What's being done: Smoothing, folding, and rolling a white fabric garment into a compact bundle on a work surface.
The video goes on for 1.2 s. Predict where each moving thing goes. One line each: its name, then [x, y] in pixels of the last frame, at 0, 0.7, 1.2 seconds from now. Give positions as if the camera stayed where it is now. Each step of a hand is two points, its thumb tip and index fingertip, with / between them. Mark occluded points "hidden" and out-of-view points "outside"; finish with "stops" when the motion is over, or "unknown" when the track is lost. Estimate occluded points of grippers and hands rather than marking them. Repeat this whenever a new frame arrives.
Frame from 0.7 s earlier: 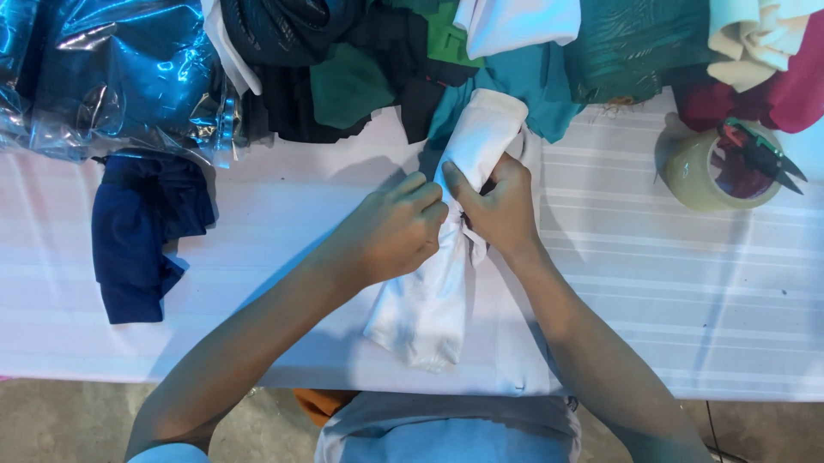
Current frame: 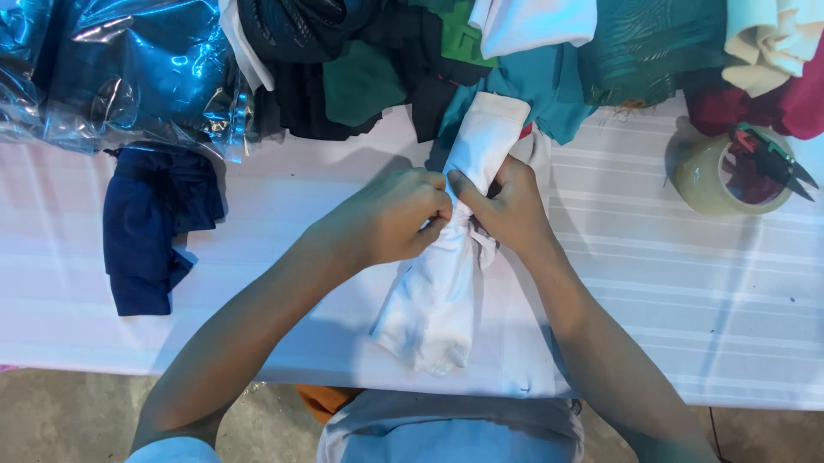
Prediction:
left hand: [436, 220]/[431, 230] [446, 232]/[456, 225] [455, 208]/[504, 180]

